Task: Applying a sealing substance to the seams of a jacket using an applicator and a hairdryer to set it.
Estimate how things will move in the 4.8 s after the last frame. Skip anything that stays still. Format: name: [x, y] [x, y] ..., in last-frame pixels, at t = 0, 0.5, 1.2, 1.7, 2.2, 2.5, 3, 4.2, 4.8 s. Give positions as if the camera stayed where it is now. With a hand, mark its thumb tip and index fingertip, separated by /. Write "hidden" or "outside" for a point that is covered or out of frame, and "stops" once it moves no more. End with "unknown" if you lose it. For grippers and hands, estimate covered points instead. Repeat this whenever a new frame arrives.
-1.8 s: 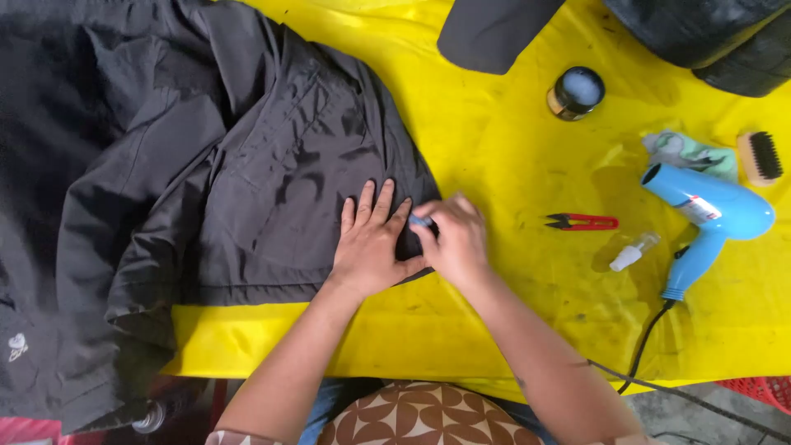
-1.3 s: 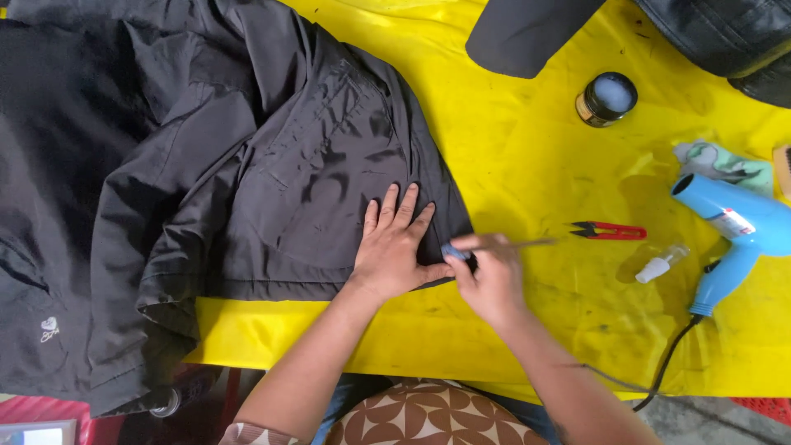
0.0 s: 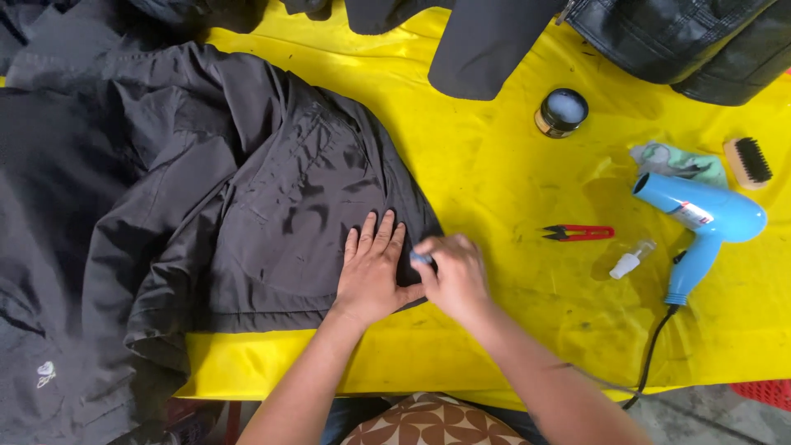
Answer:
thin applicator stick with blue-grey cloth tip: [430, 256] [503, 233] [523, 254] [466, 193] [447, 228] [467, 244] [459, 198] [456, 186] [456, 197]
left hand: [430, 293]/[400, 228] [434, 294]/[403, 229] [450, 273]/[427, 217] [449, 274]/[429, 222] [449, 275]/[427, 220] [448, 274]/[423, 217] [449, 277]/[425, 219] [450, 275]/[425, 218] [452, 270]/[419, 209]
right hand: [414, 262]/[418, 251] [452, 258]/[454, 245] [467, 260]/[473, 248] [430, 212]/[439, 204] [430, 232]/[438, 223] [435, 251]/[443, 241] [427, 208]/[436, 197] [424, 193]/[433, 184] [423, 203]/[431, 193]

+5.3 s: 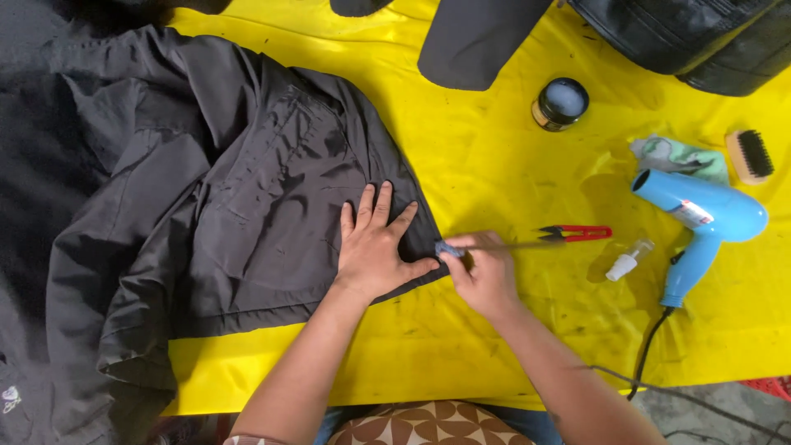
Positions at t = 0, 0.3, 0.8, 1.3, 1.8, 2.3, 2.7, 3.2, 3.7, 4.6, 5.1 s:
thin applicator stick with blue-grey cloth tip: [488, 247] [452, 195] [472, 216] [508, 239] [607, 244] [645, 217] [585, 250] [563, 258] stops
small clear spray bottle with white nozzle: [629, 260] [629, 260] [629, 260] [629, 260] [629, 260] [629, 260] [629, 260] [623, 256] [548, 278] [465, 263] [456, 260]
left hand: [436, 267]/[412, 205] [436, 271]/[419, 211] [436, 269]/[419, 211] [400, 236]/[413, 218] [355, 225]/[364, 204] [356, 227]/[365, 206] [362, 229]/[369, 211] stops
right hand: [440, 255]/[445, 245] [420, 204]/[429, 194] [436, 229]/[447, 221] [461, 270]/[472, 266] [535, 250]/[540, 243] [574, 223]/[586, 209] [550, 254]/[544, 260] [614, 262]/[626, 246] [562, 282]/[540, 246] [451, 268]/[449, 235] [443, 258]/[436, 237]

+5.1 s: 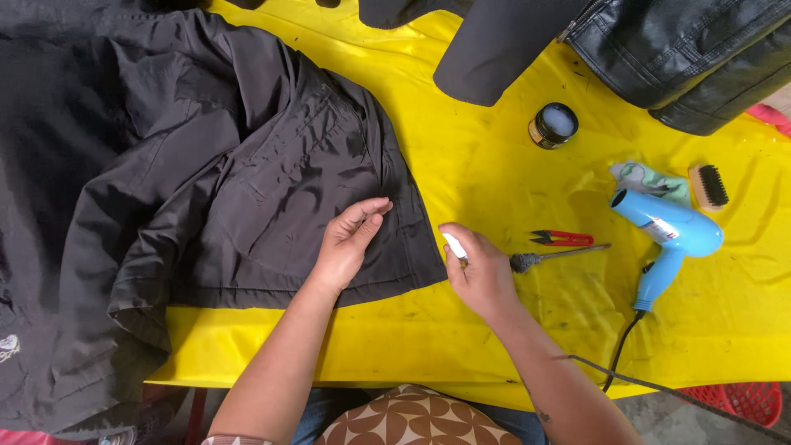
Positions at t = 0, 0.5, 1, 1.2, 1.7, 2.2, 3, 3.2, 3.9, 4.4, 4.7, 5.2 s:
thin applicator stick with blue-grey cloth tip: [554, 255] [554, 255] [554, 255] [554, 255] [554, 255] [554, 255] [512, 226] [457, 220] [447, 207] [447, 180] [441, 238] [447, 229]
small clear spray bottle with white nozzle: [459, 251] [459, 241] [468, 255] [563, 241] [641, 262] stops
red thread snips: [562, 239] [562, 239] [562, 239] [562, 239] [553, 237] [528, 237] [526, 216] [524, 222] stops
left hand: [378, 216]/[385, 201] [378, 213]/[384, 200] [379, 215]/[386, 200] [380, 219]/[387, 202] [395, 226]/[400, 209] [396, 226]/[402, 212] [427, 277]/[411, 220] [428, 279]/[409, 219] [428, 278]/[409, 218] [430, 278]/[406, 216] [425, 275]/[400, 210] [430, 277]/[394, 209]
right hand: [446, 249]/[443, 228] [444, 236]/[444, 213] [448, 253]/[455, 230] [552, 238]/[574, 224] [558, 243]/[568, 228] [531, 243]/[542, 234] [471, 258]/[519, 207] [423, 264]/[451, 215] [413, 237]/[423, 230] [411, 204]/[420, 192] [408, 256]/[412, 246] [411, 257]/[417, 247]

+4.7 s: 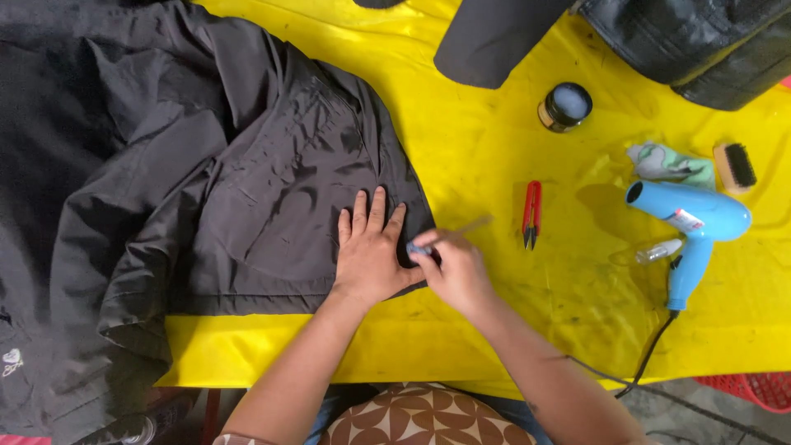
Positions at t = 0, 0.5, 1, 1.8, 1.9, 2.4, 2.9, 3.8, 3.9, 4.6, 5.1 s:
thin applicator stick with blue-grey cloth tip: [445, 236] [452, 227] [436, 198] [433, 234] [427, 224] [433, 239] [438, 226] [423, 193] [419, 169] [427, 168] [442, 197]
right hand: [411, 254]/[415, 244] [415, 255]/[421, 244] [402, 224]/[409, 213] [402, 255]/[403, 244] [397, 244]/[401, 234] [403, 261]/[405, 252] [400, 246]/[404, 233] [393, 214]/[400, 200] [390, 192]/[398, 183] [396, 197]/[404, 183] [408, 214]/[416, 205]

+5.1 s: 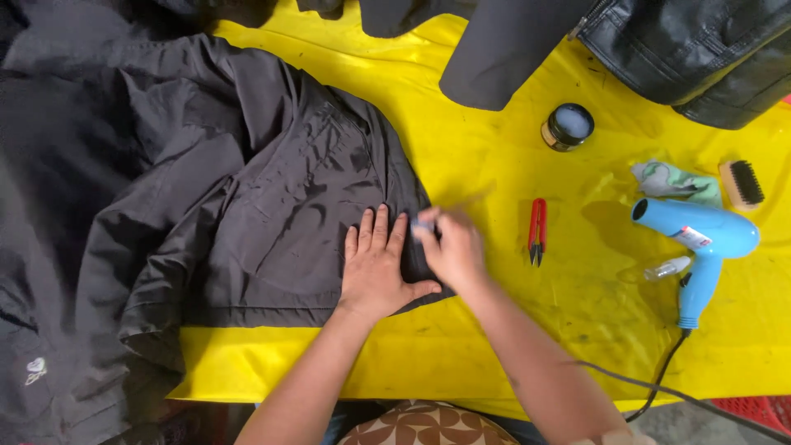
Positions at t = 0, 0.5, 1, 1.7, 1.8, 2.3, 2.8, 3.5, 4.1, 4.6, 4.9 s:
thin applicator stick with blue-grey cloth tip: [445, 213] [494, 261] [484, 224] [483, 227] [492, 249] [470, 201] [448, 245] [505, 255] [463, 222] [454, 263] [474, 235]
left hand: [439, 291]/[403, 217] [440, 289]/[415, 223] [442, 289]/[419, 232] [440, 289]/[418, 232] [440, 289]/[417, 231] [441, 289]/[417, 232] [418, 260]/[417, 234] [429, 280]/[416, 237] [411, 267]/[415, 240] stops
right hand: [413, 229]/[421, 221] [443, 271]/[450, 261] [436, 239]/[444, 234] [433, 241]/[447, 240] [440, 263]/[447, 257] [430, 218]/[437, 209] [433, 251]/[441, 248] [447, 277]/[453, 268] [428, 236]/[437, 227] [436, 267]/[441, 257] [433, 248]/[441, 238]

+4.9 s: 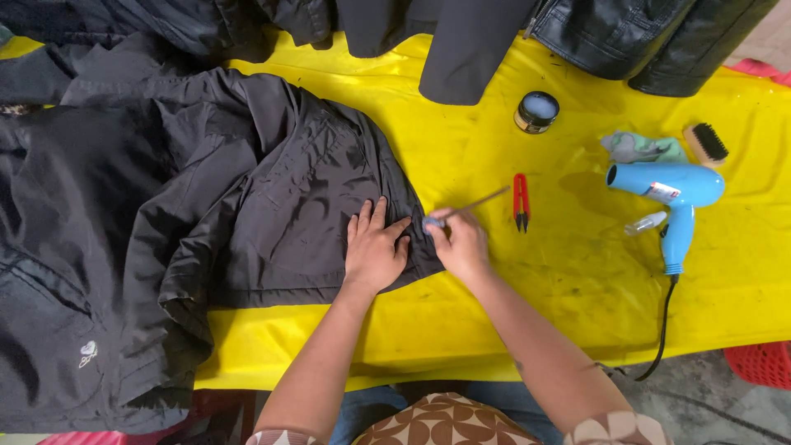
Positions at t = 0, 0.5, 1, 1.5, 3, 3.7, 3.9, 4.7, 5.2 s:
thin applicator stick with blue-grey cloth tip: [460, 210] [431, 232] [473, 241] [452, 195] [468, 188] [420, 175] [426, 237] [457, 241] [436, 203]
left hand: [405, 237]/[409, 220] [406, 236]/[410, 220] [407, 238]/[408, 219] [410, 240]/[407, 220] [403, 204]/[408, 189] [395, 219]/[395, 186] [393, 220]/[396, 186] [398, 217]/[402, 201] [397, 219]/[403, 201]
right hand: [425, 227]/[431, 216] [416, 236]/[418, 229] [435, 258]/[435, 251] [420, 221]/[423, 211] [425, 216]/[427, 203] [402, 204]/[403, 193] [415, 247]/[417, 236] [420, 258]/[422, 246] [407, 229]/[412, 217]

